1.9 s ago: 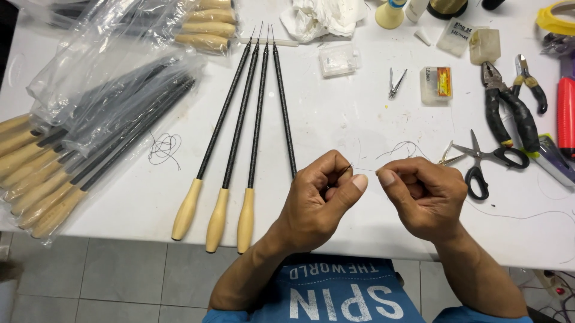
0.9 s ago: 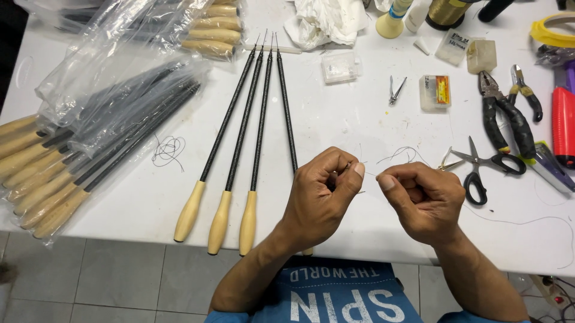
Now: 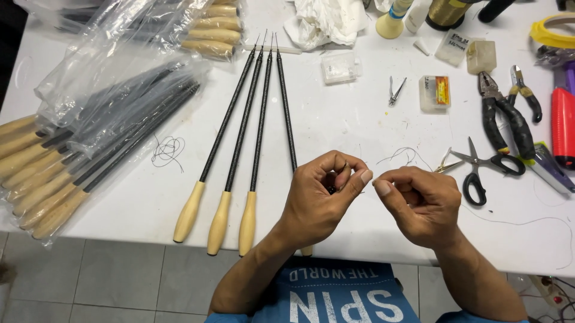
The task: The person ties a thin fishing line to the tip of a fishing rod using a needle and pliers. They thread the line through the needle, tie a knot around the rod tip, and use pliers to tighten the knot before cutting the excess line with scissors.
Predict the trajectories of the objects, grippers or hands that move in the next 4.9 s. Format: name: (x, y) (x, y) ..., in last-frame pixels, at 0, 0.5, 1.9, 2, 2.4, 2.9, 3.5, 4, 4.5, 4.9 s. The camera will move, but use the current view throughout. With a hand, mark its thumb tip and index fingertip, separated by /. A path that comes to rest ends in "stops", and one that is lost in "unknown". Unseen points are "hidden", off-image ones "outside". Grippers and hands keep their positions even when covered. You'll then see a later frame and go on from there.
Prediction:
thin black fishing rod: (331, 189) (335, 188) (367, 183) (365, 183) (369, 175) (374, 170) (376, 169) (375, 169) (372, 171) (360, 180)
large gold nail clipper: (448, 164) (448, 164) (417, 173) (414, 173) (413, 172) (411, 175) (409, 179) (407, 180) (427, 184) hidden
thin fishing line: (372, 181) (398, 180) hidden hidden hidden hidden hidden hidden (383, 169) (389, 168)
left hand: (368, 170)/(346, 190) (373, 173)/(361, 186) (375, 169)/(375, 182) (373, 169)/(374, 179) (368, 166)/(376, 171) (368, 163)/(374, 173) (360, 168)/(371, 176) (352, 171)/(369, 179) (364, 167)/(370, 177) (381, 163)/(368, 182)
right hand: (380, 182)/(377, 186) (448, 145)/(458, 137) (414, 194)/(448, 169) (412, 194)/(446, 170) (406, 193)/(444, 172) (404, 196)/(442, 172) (399, 201)/(438, 180) (399, 203)/(439, 182) (400, 171)/(390, 141) (402, 174)/(395, 178)

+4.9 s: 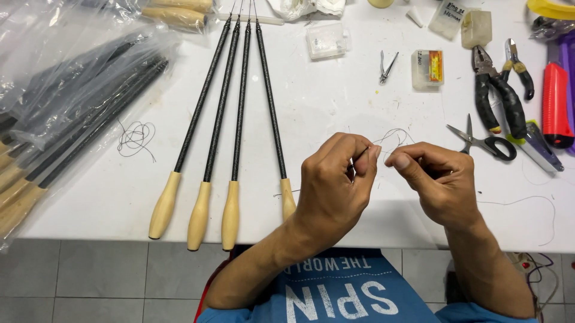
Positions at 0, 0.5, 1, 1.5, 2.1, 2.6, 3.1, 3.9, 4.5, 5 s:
thin black fishing rod: (352, 169) (343, 161) (335, 193) stops
large gold nail clipper: hidden hidden hidden hidden (458, 128) (409, 145) (404, 142) (403, 146) stops
thin fishing line: (383, 154) (383, 146) (389, 149) (397, 158) (416, 164) hidden hidden hidden hidden hidden
left hand: (375, 149)/(361, 171) (372, 157)/(357, 167) (367, 152)/(379, 166) (367, 153)/(390, 162) (366, 148)/(380, 164) (365, 149)/(380, 166) (365, 149)/(381, 164) (365, 149)/(379, 162) (364, 149)/(383, 150) (365, 148)/(382, 155)
right hand: (396, 159)/(388, 164) (410, 159)/(401, 163) (411, 157)/(401, 162) (406, 160)/(395, 157) (457, 129)/(455, 108) (414, 159)/(451, 128) (404, 163)/(447, 132) (400, 169)/(447, 142) (396, 174)/(442, 148) (394, 174)/(443, 149)

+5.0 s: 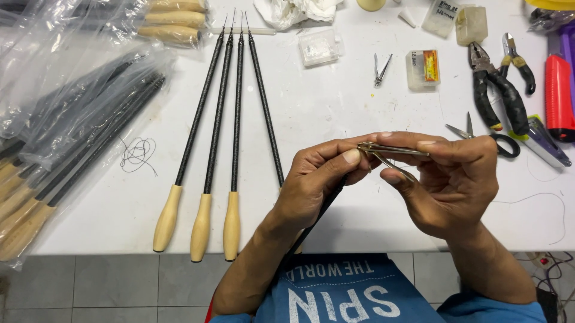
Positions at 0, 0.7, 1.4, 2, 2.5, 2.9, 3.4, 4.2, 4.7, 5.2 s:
thin black fishing rod: (327, 203) (328, 202) (328, 204) (326, 206) (325, 204) (322, 201) (314, 210) (318, 203) (322, 204) (322, 210)
large gold nail clipper: (391, 153) (392, 153) (462, 129) (437, 111) stops
thin fishing line: hidden hidden (409, 166) (393, 166) (387, 150) (382, 151) (381, 151) (377, 147) (381, 149) (383, 152)
left hand: (356, 154)/(374, 160) (358, 154)/(380, 155) (359, 158)/(381, 159) (359, 157)/(378, 170) (357, 157)/(376, 155) (353, 154)/(361, 156) (349, 157)/(362, 164) (349, 162)/(346, 158) (350, 157)/(362, 159) (360, 165)/(367, 162)
right hand: (387, 179)/(433, 153) (392, 174)/(434, 152) (443, 133)/(455, 99) (410, 164)/(398, 162) (418, 157)/(416, 160) (409, 160)/(407, 162) (408, 154)/(406, 157) (403, 150)/(404, 154) (401, 155)/(402, 156) (403, 158)/(402, 155)

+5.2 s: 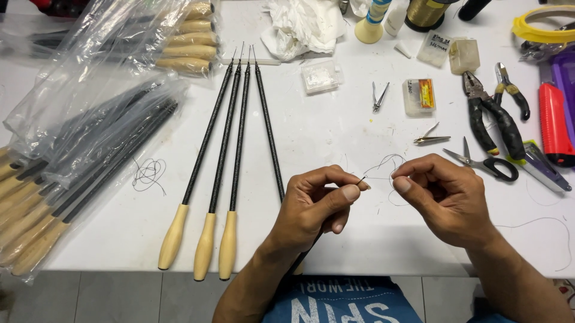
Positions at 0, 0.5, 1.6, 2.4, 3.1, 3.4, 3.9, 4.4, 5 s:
thin black fishing rod: (319, 233) (323, 230) (327, 224) (324, 219) (319, 221) (318, 222) (317, 229) stops
thin fishing line: (378, 178) (377, 176) (370, 197) (368, 184) (370, 176) (370, 178) (371, 181) stops
left hand: (355, 190)/(362, 187) (355, 185)/(364, 185) (357, 188)/(367, 183) (344, 182)/(352, 179) (339, 182)/(351, 181) (337, 182)/(352, 184) (343, 192)/(353, 187) (341, 187)/(355, 184) (343, 186)/(360, 193)
right hand: (398, 183)/(397, 180) (398, 185)/(395, 181) (381, 220)/(379, 218) (388, 207)/(386, 204) (396, 190)/(396, 183) stops

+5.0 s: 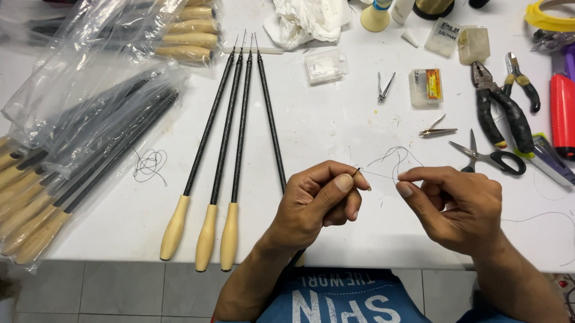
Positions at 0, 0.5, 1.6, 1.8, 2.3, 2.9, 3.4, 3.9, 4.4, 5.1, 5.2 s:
thin black fishing rod: (322, 223) (319, 225) (323, 226) (324, 226) (330, 219) (327, 221) (324, 223) (324, 224) (327, 220) (331, 215) (331, 216)
right hand: (402, 184)/(405, 178) (405, 182)/(408, 177) (403, 185)/(409, 179) (406, 185)/(411, 178) (410, 183)/(413, 176) (417, 186)/(421, 180) (407, 188)/(408, 185) (408, 186)/(410, 183) (410, 185)/(411, 181) (416, 183)/(420, 177) (415, 183)/(419, 177)

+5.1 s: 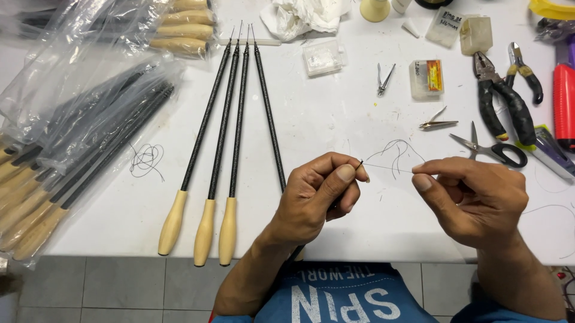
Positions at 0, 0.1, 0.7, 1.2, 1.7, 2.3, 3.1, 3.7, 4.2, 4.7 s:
thin black fishing rod: (330, 208) (330, 208) (321, 222) (321, 221) (324, 217) (326, 219) (330, 217) (334, 218) (337, 216) (339, 217)
left hand: (349, 170)/(365, 179) (348, 170)/(366, 179) (355, 186)/(367, 180) (352, 177)/(354, 176) (351, 175)/(358, 179) (350, 174)/(365, 186) (358, 179)/(374, 185) (357, 176)/(382, 180) (357, 175)/(372, 186) (360, 177)/(374, 189)

